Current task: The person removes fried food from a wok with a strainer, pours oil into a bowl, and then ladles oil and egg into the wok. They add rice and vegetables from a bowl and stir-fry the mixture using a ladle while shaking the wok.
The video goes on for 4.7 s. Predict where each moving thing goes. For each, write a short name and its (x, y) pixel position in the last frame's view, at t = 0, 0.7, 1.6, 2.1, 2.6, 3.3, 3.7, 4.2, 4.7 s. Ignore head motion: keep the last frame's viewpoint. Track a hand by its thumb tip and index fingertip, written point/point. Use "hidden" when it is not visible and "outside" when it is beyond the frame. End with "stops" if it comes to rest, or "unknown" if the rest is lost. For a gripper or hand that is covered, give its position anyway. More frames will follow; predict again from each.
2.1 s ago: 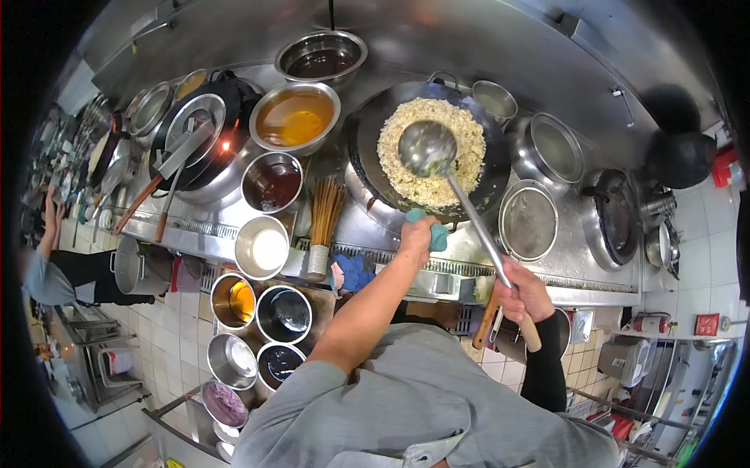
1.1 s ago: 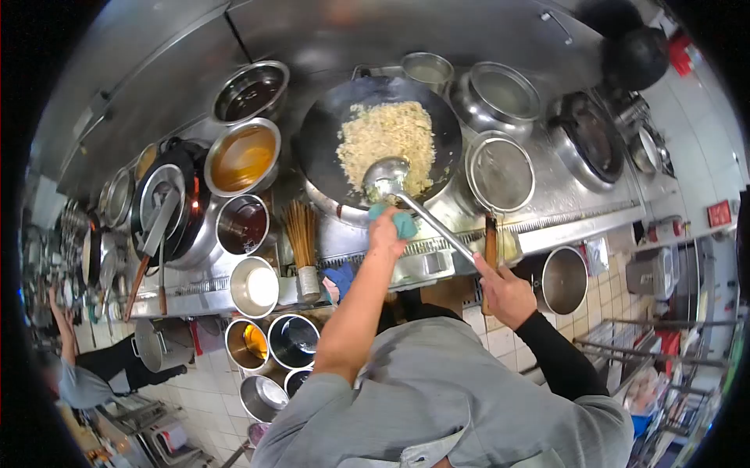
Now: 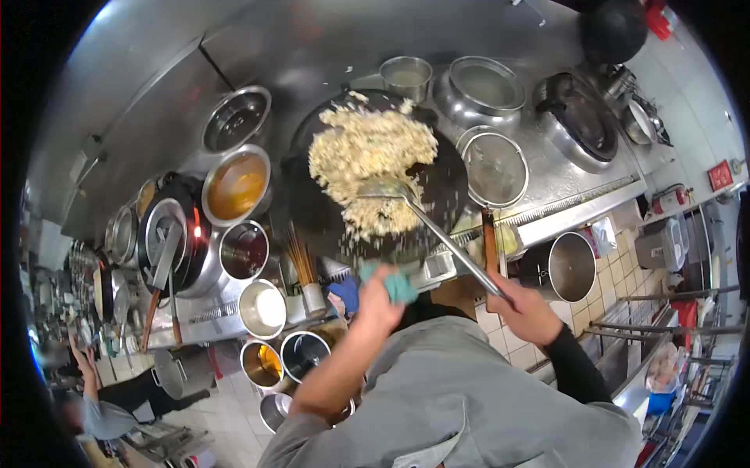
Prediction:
large black wok: (375, 178) (363, 155) (349, 155) (349, 155) (349, 155) (349, 155) (349, 155) (363, 151) (365, 157)
long steel ladle with wooden grip: (445, 239) (495, 95) (397, 172) (386, 175) (425, 165) (407, 203) (476, 182) (434, 179) (455, 215)
teal cloth: (393, 283) (388, 232) (355, 298) (361, 309) (350, 316) (356, 314) (377, 272) (400, 228) (397, 229)
egg fried rice: (371, 160) (366, 163) (357, 161) (356, 158) (353, 156) (363, 161) (362, 160) (365, 149) (367, 157)
left hand: (392, 269)/(390, 265) (383, 216)/(388, 217) (352, 285)/(346, 287) (362, 298)/(350, 289) (344, 303)/(349, 302) (351, 300)/(357, 300) (350, 254)/(380, 255) (392, 205)/(402, 213) (392, 214)/(396, 216)
right hand: (496, 299)/(492, 271) (547, 208)/(497, 163) (426, 200)/(421, 204) (422, 203)/(415, 195) (464, 214)/(464, 196) (473, 232)/(459, 209) (539, 203)/(525, 184) (498, 207)/(478, 182) (488, 276)/(491, 251)

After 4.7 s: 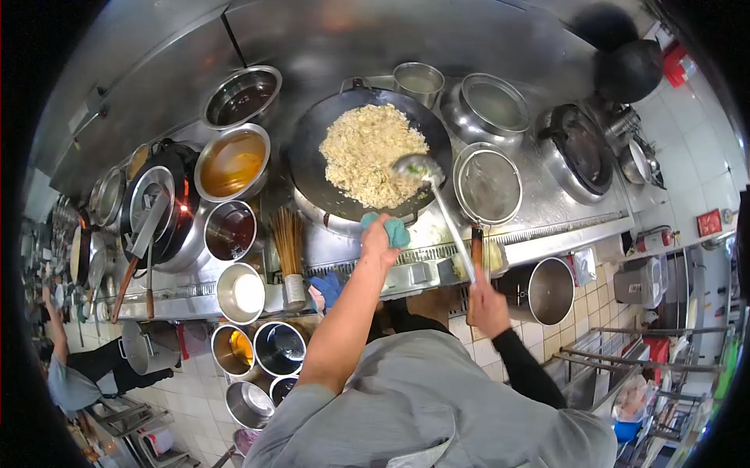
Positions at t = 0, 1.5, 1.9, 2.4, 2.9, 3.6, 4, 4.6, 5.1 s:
large black wok: (370, 154) (374, 156) (368, 153) (368, 153) (368, 153) (379, 164) (381, 194) (390, 193) (386, 183)
long steel ladle with wooden grip: (450, 225) (527, 145) (414, 186) (409, 186) (394, 169) (468, 261) (439, 203) (459, 251) (511, 189)
teal cloth: (390, 230) (383, 233) (383, 287) (364, 322) (389, 270) (393, 262) (394, 313) (396, 298) (402, 279)
egg fried rice: (373, 154) (382, 170) (377, 163) (367, 158) (369, 153) (376, 174) (380, 132) (387, 170) (388, 178)
left hand: (387, 216)/(391, 217) (379, 218)/(384, 220) (384, 266)/(390, 273) (368, 307)/(370, 308) (365, 244)/(391, 253) (383, 240)/(392, 244) (393, 288)/(392, 285) (390, 280)/(395, 280) (398, 261)/(402, 263)
right hand: (475, 289)/(480, 265) (556, 254)/(540, 205) (439, 211)/(435, 216) (443, 217)/(438, 223) (414, 195)/(409, 197) (506, 317)/(502, 283) (470, 266)/(472, 232) (500, 307)/(498, 270) (546, 267)/(532, 233)

